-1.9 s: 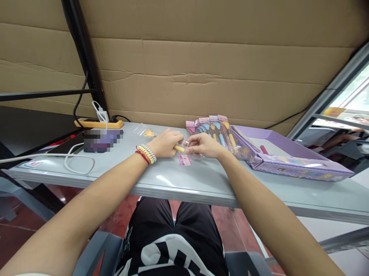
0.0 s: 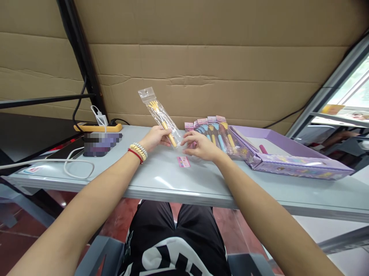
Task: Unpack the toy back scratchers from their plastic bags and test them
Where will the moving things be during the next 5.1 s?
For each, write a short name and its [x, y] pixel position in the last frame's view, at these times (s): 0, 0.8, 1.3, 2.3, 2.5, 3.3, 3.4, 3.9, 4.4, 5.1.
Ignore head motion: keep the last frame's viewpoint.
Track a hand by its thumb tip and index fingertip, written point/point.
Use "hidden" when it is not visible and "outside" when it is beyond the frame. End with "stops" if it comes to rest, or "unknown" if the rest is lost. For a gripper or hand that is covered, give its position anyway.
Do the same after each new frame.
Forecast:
yellow toy back scratcher: [163, 123] [174, 128] [179, 127] [179, 119] [180, 121] [187, 131] [186, 131] [187, 134] [185, 129] [175, 123]
clear plastic bag: [161, 121] [172, 122] [179, 124] [183, 112] [185, 114] [194, 129] [193, 128] [194, 131] [191, 127] [183, 123]
pink header card: [183, 162] [183, 162] [183, 162] [183, 162] [190, 154] [216, 121] [215, 120] [223, 120] stops
left hand: [175, 131]/[173, 134] [186, 150]/[181, 139] [188, 147]/[186, 134] [167, 138]/[170, 131] [166, 139]/[170, 132] [165, 139]/[171, 138] [165, 139]/[171, 138] [165, 140]/[172, 138] [165, 137]/[169, 133] [161, 122]/[156, 118]
right hand: [183, 152]/[180, 145] [181, 148]/[185, 149] [180, 148]/[186, 131] [181, 171]/[185, 158] [181, 161]/[189, 155] [212, 126]/[215, 129] [214, 126]/[218, 128] [222, 124]/[226, 126] [223, 123]/[228, 123] [220, 123]/[223, 125]

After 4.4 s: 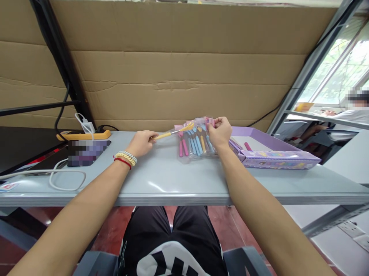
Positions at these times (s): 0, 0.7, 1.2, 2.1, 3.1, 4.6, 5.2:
yellow toy back scratcher: [174, 132] [163, 128] [164, 128] [164, 129] [164, 128] [163, 123] [160, 123]
clear plastic bag: [179, 130] [172, 127] [172, 128] [170, 129] [170, 128] [165, 118] [159, 119]
pink header card: [210, 123] [208, 123] [202, 125] [194, 127] [196, 127] [171, 91] [153, 89]
left hand: [154, 141]/[159, 137] [150, 127]/[145, 123] [151, 128]/[146, 125] [149, 128]/[145, 124] [150, 126]/[144, 124] [163, 142]/[160, 141] [168, 140]/[164, 141]
right hand: [208, 125]/[214, 124] [206, 125]/[210, 127] [201, 127]/[211, 128] [198, 133]/[200, 129] [198, 128]/[198, 129] [178, 145]/[180, 137] [167, 157]/[165, 151]

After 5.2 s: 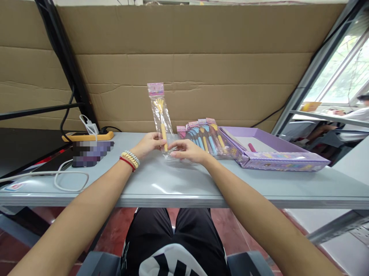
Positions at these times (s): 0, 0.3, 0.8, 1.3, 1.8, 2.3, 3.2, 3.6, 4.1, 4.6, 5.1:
yellow toy back scratcher: [162, 124] [155, 124] [165, 127] [166, 128] [168, 128] [169, 129] [186, 139] [186, 139] stops
clear plastic bag: [161, 120] [155, 123] [164, 122] [165, 123] [167, 125] [167, 125] [186, 140] [186, 140] [186, 144] stops
pink header card: [156, 90] [144, 98] [159, 96] [161, 97] [161, 99] [158, 99] [181, 128] stops
left hand: [170, 141]/[166, 142] [167, 137]/[164, 138] [173, 144]/[171, 141] [173, 149]/[170, 141] [175, 150]/[174, 143] [174, 146]/[179, 143] [174, 151]/[174, 145] [174, 155]/[174, 149] [166, 155]/[166, 150] [161, 155]/[160, 149] [161, 157]/[160, 150]
right hand: [170, 158]/[167, 151] [170, 157]/[169, 151] [170, 148]/[173, 152] [171, 149]/[173, 145] [169, 150]/[180, 156] [172, 155]/[182, 154] [186, 146]/[189, 149] [185, 147]/[190, 148] [183, 138]/[189, 140] [192, 134]/[201, 141] [193, 133]/[204, 140]

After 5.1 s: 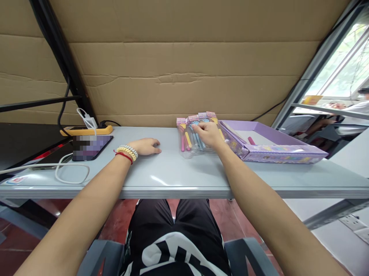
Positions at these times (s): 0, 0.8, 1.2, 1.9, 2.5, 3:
right hand: [193, 126]/[204, 133] [191, 130]/[201, 136] [190, 131]/[200, 137] [189, 134]/[198, 138] [188, 135]/[196, 140] [187, 137]/[195, 141]

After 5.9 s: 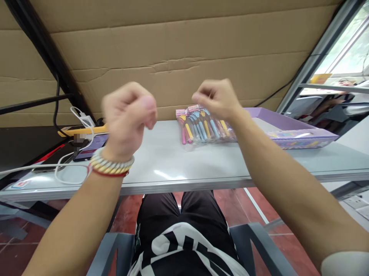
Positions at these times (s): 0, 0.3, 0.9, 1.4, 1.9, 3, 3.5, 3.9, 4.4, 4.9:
yellow toy back scratcher: hidden [187, 127] [185, 127] [183, 128] [180, 128] [206, 107] [187, 121] [162, 113] [158, 116] [159, 117]
clear plastic bag: hidden [186, 129] [186, 130] [185, 130] [181, 129] [211, 103] [188, 117] [159, 109] [154, 114] [151, 113]
pink header card: hidden [180, 113] [181, 113] [181, 112] [189, 110] [239, 78] [197, 83] [136, 82] [128, 97] [121, 102]
left hand: [151, 96]/[147, 114] [187, 142]/[188, 136] [187, 137]/[186, 140] [185, 136]/[182, 136] [180, 137]/[178, 133] [182, 132]/[178, 125] [193, 134]/[191, 130] [176, 118]/[170, 116] [166, 112]/[162, 113] unknown
right hand: [194, 95]/[197, 103] [191, 132]/[197, 131] [197, 134]/[193, 136] [193, 138]/[189, 141] [191, 132]/[187, 135] [199, 108]/[203, 114] [182, 123]/[186, 126] [187, 131]/[186, 133] [182, 133]/[182, 135] [182, 131]/[181, 134]

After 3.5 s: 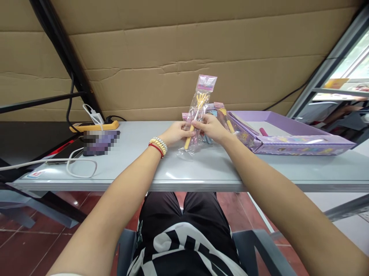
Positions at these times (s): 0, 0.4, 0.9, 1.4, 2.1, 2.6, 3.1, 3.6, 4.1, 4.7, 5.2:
yellow toy back scratcher: [194, 121] [169, 112] [165, 115] [166, 117] [170, 113] [173, 118] [180, 116] [197, 115] [219, 86] [187, 116] [201, 113]
clear plastic bag: [195, 117] [167, 108] [161, 113] [158, 112] [164, 111] [165, 118] [172, 116] [158, 117] [175, 144] [182, 148] [184, 150]
pink header card: [206, 84] [146, 82] [137, 95] [131, 100] [137, 102] [136, 114] [143, 108] [125, 113] [165, 117] [184, 119] hidden
left hand: [199, 135]/[198, 131] [182, 118]/[177, 116] [173, 112]/[169, 113] unknown
right hand: [189, 123]/[192, 126] [193, 131]/[192, 133] [188, 133]/[187, 135] [189, 131]/[187, 134] [191, 124]/[191, 126] [195, 125]/[196, 128] [196, 124]/[198, 124] [216, 112]/[221, 115] [227, 105]/[227, 104] [187, 126]/[196, 132] [191, 116]/[195, 124]

